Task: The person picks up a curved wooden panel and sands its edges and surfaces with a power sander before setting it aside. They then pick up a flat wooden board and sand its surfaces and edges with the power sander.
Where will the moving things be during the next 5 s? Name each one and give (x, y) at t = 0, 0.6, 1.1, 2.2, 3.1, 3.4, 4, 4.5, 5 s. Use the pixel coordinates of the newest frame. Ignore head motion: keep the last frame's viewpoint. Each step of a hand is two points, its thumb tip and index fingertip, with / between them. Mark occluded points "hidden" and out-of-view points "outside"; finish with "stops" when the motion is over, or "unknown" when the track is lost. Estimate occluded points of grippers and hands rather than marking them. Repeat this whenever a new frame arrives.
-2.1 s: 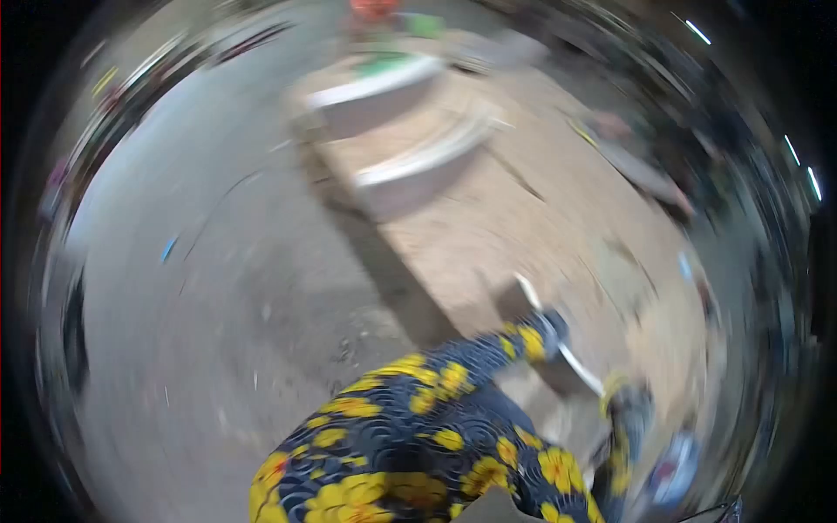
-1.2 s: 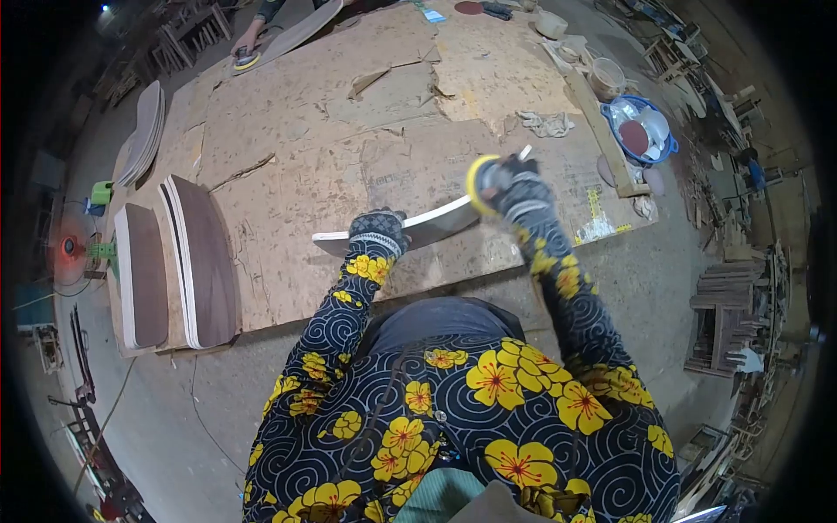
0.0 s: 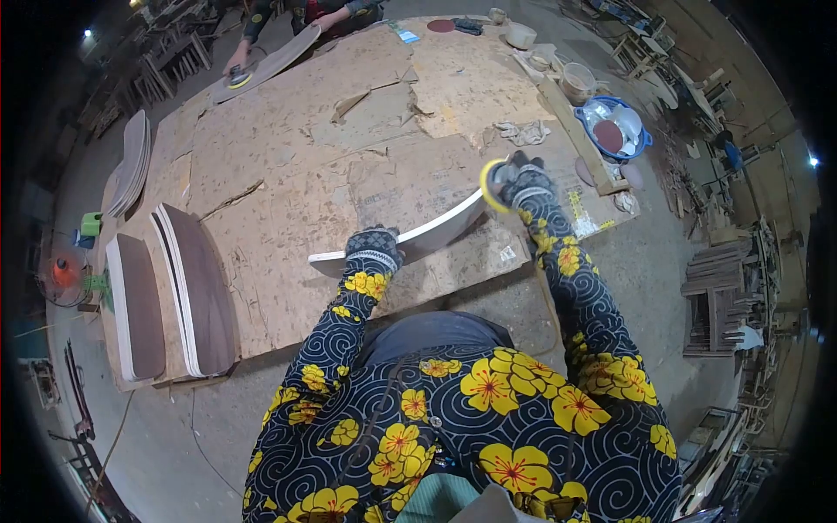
curved wooden panel: (421, 238) (419, 232) (393, 243) (388, 241) (411, 242) (428, 231) (433, 230) (457, 210) (433, 235)
power sander with yellow disc: (501, 183) (442, 210) (410, 222) (410, 226) (437, 207) (508, 165) (500, 170) (568, 177) (485, 204)
left hand: (400, 252)/(391, 239) (401, 249)/(395, 236) (354, 263)/(344, 245) (352, 261)/(343, 240) (356, 264)/(343, 246) (356, 265)/(343, 248) (356, 263)/(339, 247) (464, 223)/(451, 196) (430, 246)/(424, 232)
right hand: (497, 186)/(511, 163) (450, 222)/(458, 186) (414, 231)/(419, 197) (411, 240)/(414, 206) (439, 211)/(442, 187) (506, 165)/(514, 154) (500, 166)/(502, 150) (569, 172)/(580, 169) (485, 222)/(481, 200)

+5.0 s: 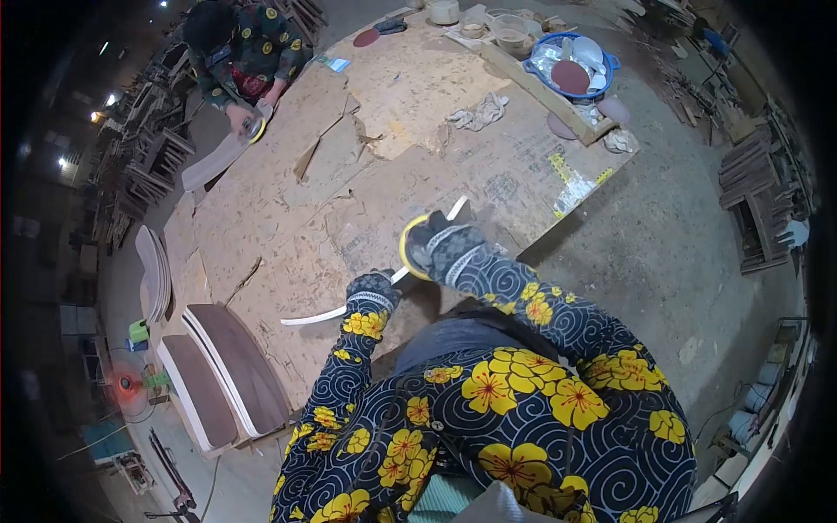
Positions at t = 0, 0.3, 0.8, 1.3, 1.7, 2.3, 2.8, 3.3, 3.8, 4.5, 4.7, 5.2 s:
curved wooden panel: (398, 278) (399, 276) (398, 278) (394, 276) (393, 275) (395, 277) (395, 278) (378, 294) (369, 303) (383, 292) (398, 290) (404, 263)
power sander with yellow disc: (421, 243) (458, 200) (453, 200) (431, 229) (421, 242) (409, 247) (403, 253) (398, 258) (439, 230) (452, 225) (518, 232) (565, 313)
left hand: (396, 291)/(390, 277) (396, 289)/(392, 271) (395, 290)/(392, 273) (396, 289)/(390, 271) (396, 289)/(391, 270) (392, 286)/(392, 273) (390, 286)/(391, 276) (351, 317)/(340, 307) (349, 318)/(341, 309) (352, 317)/(339, 304) (402, 304)/(388, 280) (434, 279)/(441, 272)
right hand: (426, 262)/(417, 240) (459, 199)/(465, 171) (454, 201)/(456, 176) (442, 240)/(440, 218) (431, 259)/(425, 222) (412, 255)/(408, 225) (408, 260)/(404, 230) (400, 263)/(395, 234) (437, 232)/(449, 200) (451, 232)/(468, 202) (514, 243)/(536, 214) (564, 315)/(583, 300)

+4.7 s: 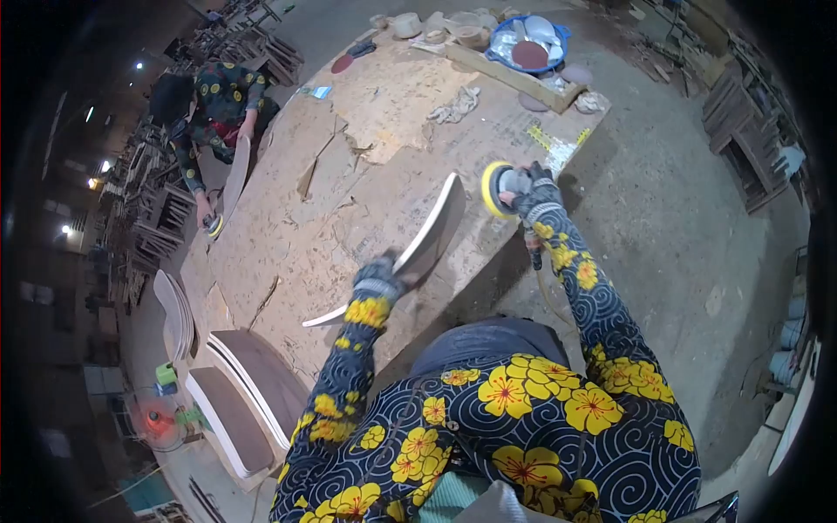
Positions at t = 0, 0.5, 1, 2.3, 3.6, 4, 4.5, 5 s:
curved wooden panel: (408, 265) (409, 240) (392, 239) (441, 248) (449, 251) (450, 250) stops
power sander with yellow disc: (507, 187) (574, 257) (477, 249) (514, 251) (535, 254) (540, 268) (533, 252) (534, 248)
left hand: (414, 277)/(398, 259) (441, 250)/(446, 244) (442, 262)/(443, 247) (450, 263)/(454, 246) (453, 267)/(457, 245) stops
right hand: (506, 197)/(519, 167) (572, 258)/(588, 241) (474, 268)/(497, 242) (522, 242)/(531, 236) (536, 250)/(536, 233) (541, 253)/(541, 242) (533, 242)/(540, 236) (534, 244)/(548, 227)

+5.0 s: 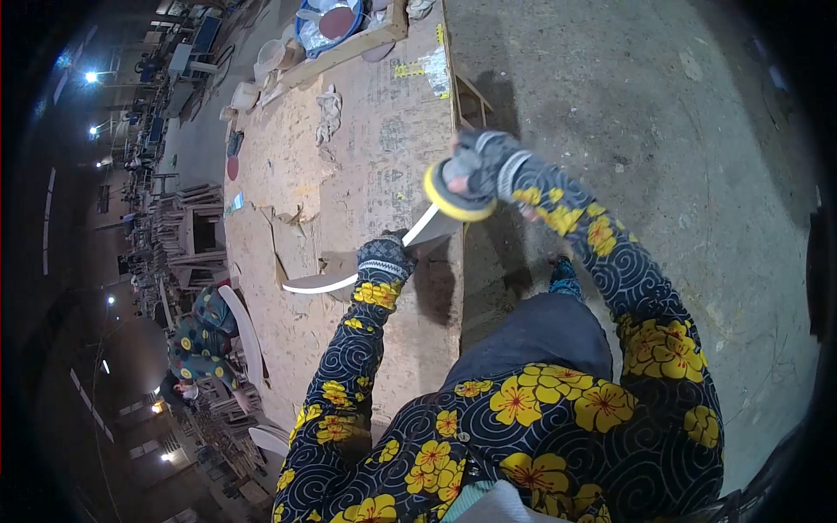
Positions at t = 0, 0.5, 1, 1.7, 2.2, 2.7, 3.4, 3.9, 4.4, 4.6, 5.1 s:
power sander with yellow disc: (459, 187) (483, 188) (453, 189) (433, 205) (434, 205) (425, 210) (440, 206) (468, 184) (483, 187) (495, 193) (497, 194)
right hand: (455, 185)/(456, 154) (474, 181)/(479, 165) (456, 190)/(461, 163) (441, 214)/(442, 181) (446, 209)/(444, 177) (433, 226)/(426, 179) (433, 206)/(427, 175) (461, 185)/(453, 155) (475, 183)/(477, 168) (483, 187)/(484, 174) (488, 191)/(489, 178)

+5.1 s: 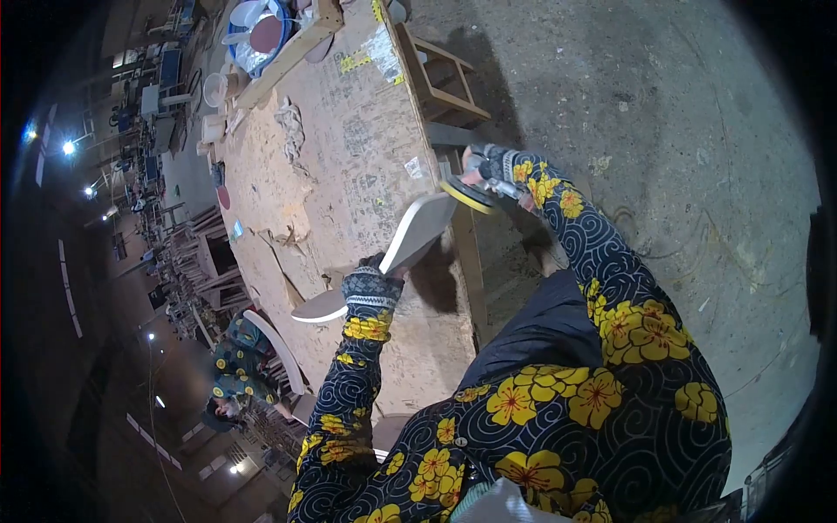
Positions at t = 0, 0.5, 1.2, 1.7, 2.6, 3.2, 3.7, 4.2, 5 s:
curved wooden panel: (388, 268) (387, 269) (387, 270) (388, 272) (389, 277) stops
power sander with yellow disc: (473, 187) (465, 191) (470, 191) (474, 189) (488, 190) (474, 189) (460, 192) (466, 190) (456, 187)
left hand: (402, 270)/(384, 254) (402, 271)/(385, 254) (403, 272)/(384, 255) (404, 270)/(387, 259) (401, 269)/(392, 269) stops
right hand: (461, 187)/(462, 170) (453, 188)/(461, 169) (462, 192)/(463, 172) (465, 185)/(465, 171) (479, 182)/(483, 168) (465, 185)/(465, 169) (456, 189)/(454, 172) (459, 189)/(459, 169) (446, 184)/(449, 166)

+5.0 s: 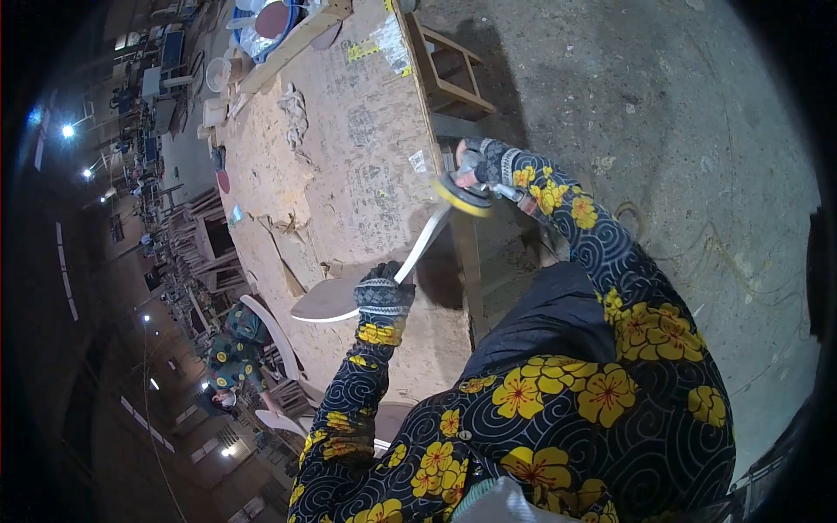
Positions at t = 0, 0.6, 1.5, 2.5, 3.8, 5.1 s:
curved wooden panel: (394, 281) (392, 272) (430, 226) (373, 266) (374, 257) (384, 237)
power sander with yellow disc: (467, 188) (497, 198) (597, 202) (456, 183) (477, 171) (482, 192)
left hand: (410, 273)/(398, 269) (405, 267)/(392, 258) (440, 203)/(438, 181) (389, 273)/(373, 253) (388, 265)/(367, 244) (379, 255)/(357, 236)
right hand: (457, 186)/(461, 166) (490, 195)/(493, 171) (598, 203)/(607, 180) (441, 176)/(452, 158) (465, 161)/(478, 144) (476, 185)/(490, 169)

